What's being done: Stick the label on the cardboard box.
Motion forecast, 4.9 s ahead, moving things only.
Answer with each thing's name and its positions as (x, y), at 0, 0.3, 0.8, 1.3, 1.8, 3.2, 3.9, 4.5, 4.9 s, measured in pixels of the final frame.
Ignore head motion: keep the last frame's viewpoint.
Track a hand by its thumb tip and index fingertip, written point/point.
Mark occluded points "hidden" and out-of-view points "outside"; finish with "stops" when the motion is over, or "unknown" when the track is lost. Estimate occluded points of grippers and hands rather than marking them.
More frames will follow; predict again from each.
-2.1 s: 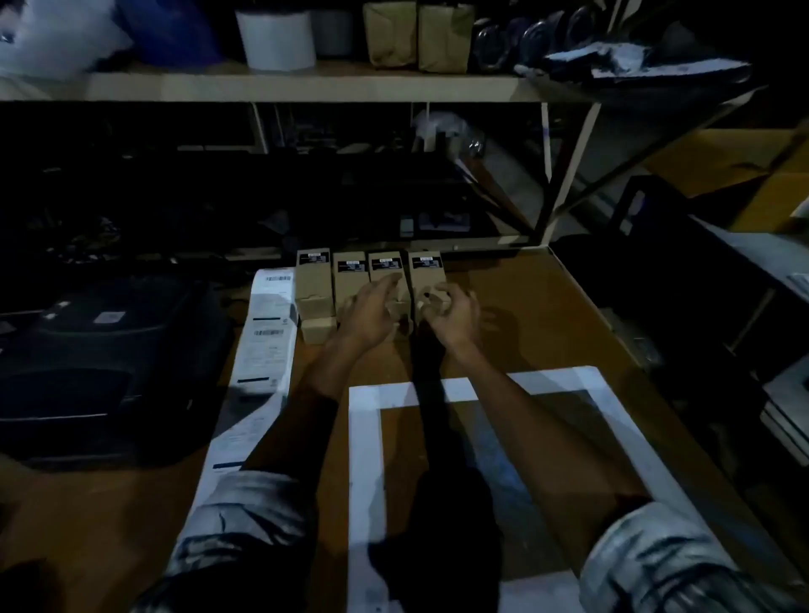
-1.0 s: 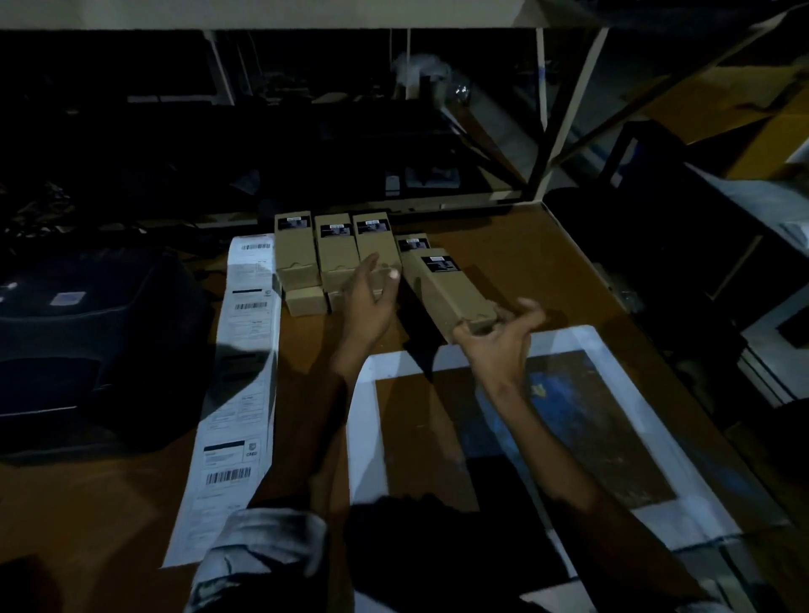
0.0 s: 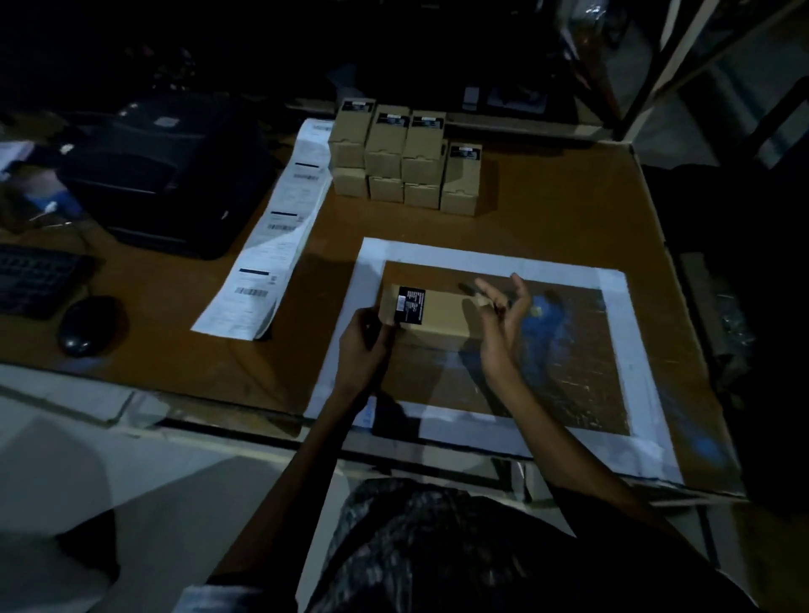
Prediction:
small cardboard box: (435, 312) (429, 313) (410, 313) stops
white shipping label: (245, 301) (245, 301) (245, 301) (257, 301) (278, 307) (264, 314) (284, 322) (257, 265) (295, 295)
long strip of labels: (278, 231) (278, 231) (278, 231) (275, 227) (290, 231) (276, 233) (275, 235) (293, 240) (286, 253)
left hand: (395, 315)/(386, 310) (368, 315)/(361, 301) (248, 280)/(247, 268) (243, 287)/(242, 280) (236, 256)/(229, 273) (241, 262)/(240, 266) (283, 276)/(288, 267) (289, 303)/(302, 258) (305, 255)/(298, 278)
right hand: (482, 297)/(509, 278) (462, 290)/(476, 267) (297, 273)/(301, 263) (269, 257)/(269, 255) (300, 250)/(302, 252) (262, 271)/(259, 267) (296, 288)/(279, 283) (288, 231)/(282, 228) (317, 242)/(310, 231)

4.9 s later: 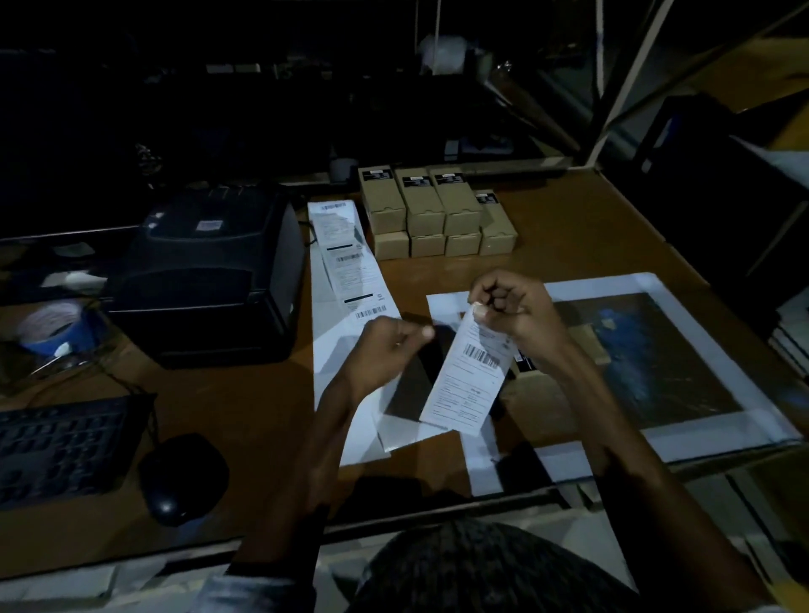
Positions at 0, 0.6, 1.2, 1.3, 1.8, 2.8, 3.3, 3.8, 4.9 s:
white shipping label: (470, 372) (600, 339) (629, 333) (629, 336) (575, 303) (582, 353) (573, 357) (574, 354) (575, 361)
left hand: (430, 328)/(422, 353) (572, 308)/(575, 314) (612, 286)/(572, 281) (615, 292)/(606, 288) (568, 260)/(557, 270) (572, 315)/(563, 313) (566, 315)/(561, 317) (566, 312)/(556, 316) (563, 323)/(552, 321)
right hand: (472, 313)/(470, 303) (601, 308)/(641, 260) (638, 362)/(643, 355) (633, 363)/(634, 356) (607, 373)/(608, 367) (581, 383)/(586, 403) (577, 383)/(568, 399) (575, 382)/(564, 395) (578, 385)/(574, 392)

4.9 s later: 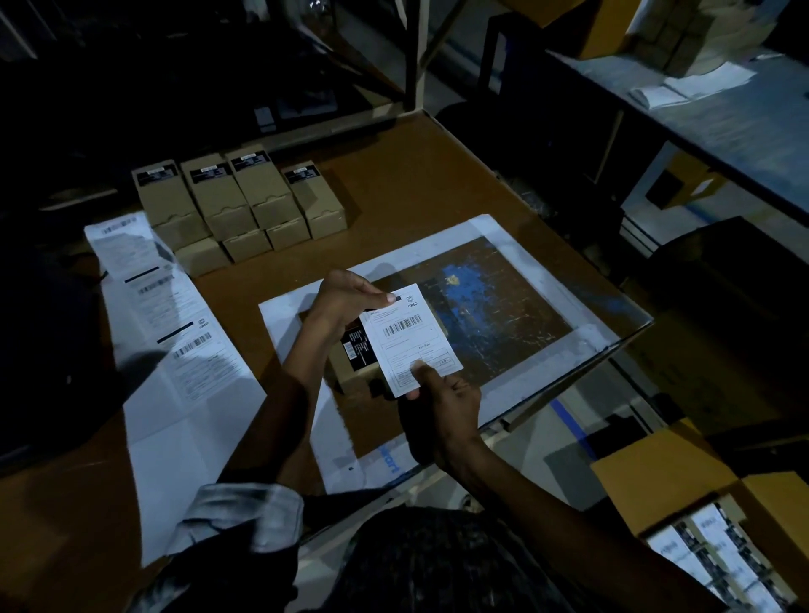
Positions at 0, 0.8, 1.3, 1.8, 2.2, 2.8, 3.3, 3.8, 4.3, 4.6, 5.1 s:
small cardboard box: (360, 350) (360, 350) (360, 350) (360, 350) (360, 350) (385, 345) (379, 341) stops
left hand: (393, 301)/(385, 301) (397, 304)/(387, 303) (397, 306)/(389, 305) (396, 307)/(389, 306) (404, 310)/(386, 306) (376, 309)/(343, 295) (358, 315)/(345, 303) (347, 319)/(342, 303) (345, 317)/(340, 302) stops
right hand: (413, 367)/(410, 375) (414, 369)/(411, 372) (415, 369)/(414, 379) (413, 369)/(411, 372) (416, 369)/(416, 386) (408, 334)/(415, 309) (399, 335)/(411, 295) (395, 332)/(405, 296) (397, 332)/(404, 299) (392, 342)/(392, 309) (388, 343)/(387, 309)

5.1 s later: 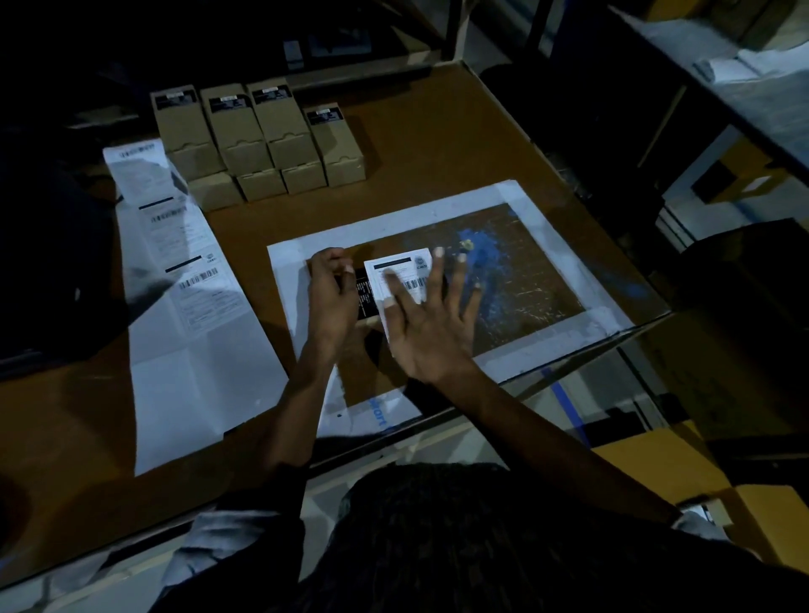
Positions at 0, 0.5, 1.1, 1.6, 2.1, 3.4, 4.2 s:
small cardboard box: (380, 293) (400, 291) (396, 291) (389, 289) (390, 293) (398, 292) (398, 290)
white shipping label: (399, 291) (415, 302) (413, 307) (413, 311) (415, 310) (415, 306) (416, 297)
left hand: (347, 268)/(343, 252) (384, 263)/(386, 249) (387, 267)/(385, 265) (372, 270)/(373, 273) (371, 269)/(373, 274) (372, 268)/(374, 281) (365, 314)/(352, 272)
right hand: (390, 297)/(394, 264) (441, 263)/(426, 243) (414, 262)/(409, 257) (385, 272)/(376, 266) (404, 272)/(391, 270) (456, 265)/(442, 254) (458, 312)/(446, 255)

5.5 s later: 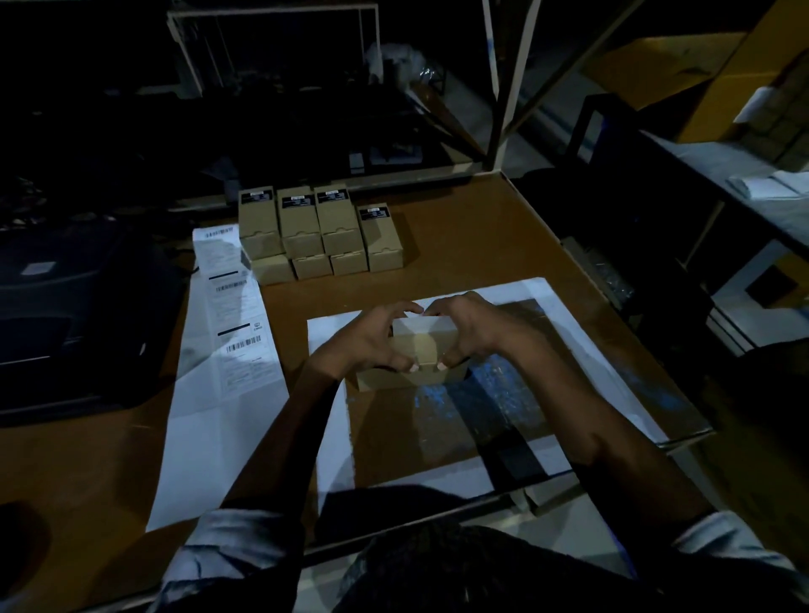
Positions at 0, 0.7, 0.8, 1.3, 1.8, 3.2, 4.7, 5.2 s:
white shipping label: (423, 327) (426, 351) (426, 352) (427, 348) (420, 347) (427, 349) stops
left hand: (418, 369)/(421, 312) (415, 366)/(419, 336) (420, 367)/(418, 338) (411, 369)/(407, 355) (408, 363)/(398, 333) (411, 378)/(397, 325) (423, 363)/(408, 333) (396, 370)/(410, 329)
right hand: (446, 368)/(425, 316) (433, 373)/(430, 334) (440, 373)/(436, 335) (447, 376)/(448, 354) (390, 358)/(410, 324) (431, 365)/(452, 329) (450, 362)/(452, 331) (443, 368)/(449, 339)

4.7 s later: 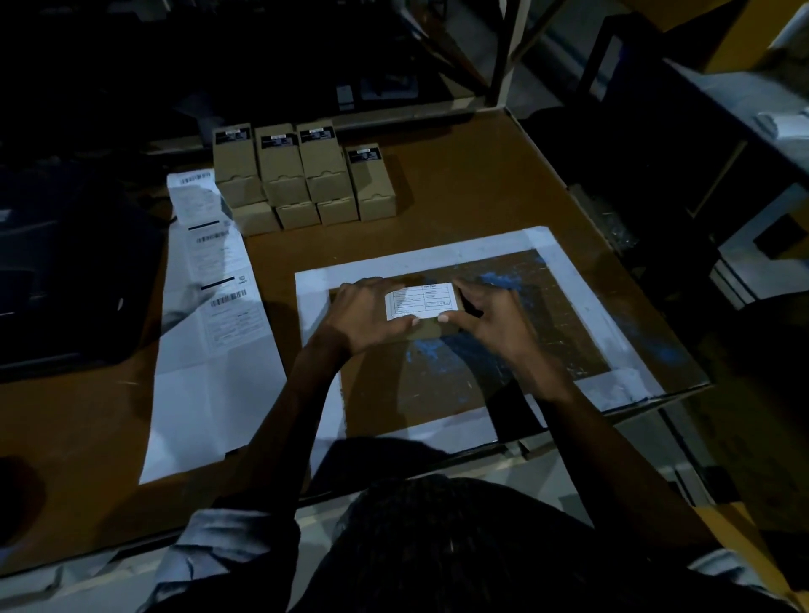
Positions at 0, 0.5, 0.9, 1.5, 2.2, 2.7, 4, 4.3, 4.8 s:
small cardboard box: (410, 310) (409, 310) (407, 310) (399, 310) (403, 309) (404, 313) (502, 298) (542, 285) (554, 284)
white shipping label: (421, 302) (421, 302) (418, 301) (414, 303) (415, 302) (418, 307) (511, 303) (548, 292) (558, 290)
left hand: (416, 318)/(400, 286) (388, 325)/(402, 282) (405, 324)/(403, 284) (394, 324)/(390, 291) (396, 325)/(387, 290) (394, 327)/(389, 291) (447, 329)/(439, 273) (459, 341)/(442, 310) (388, 313)/(384, 302)
right hand: (444, 317)/(447, 284) (437, 322)/(444, 292) (416, 320)/(431, 283) (374, 330)/(391, 285) (445, 333)/(470, 296) (464, 314)/(502, 285) (508, 335)/(547, 312) (532, 328)/(571, 307) (472, 278)/(483, 250)

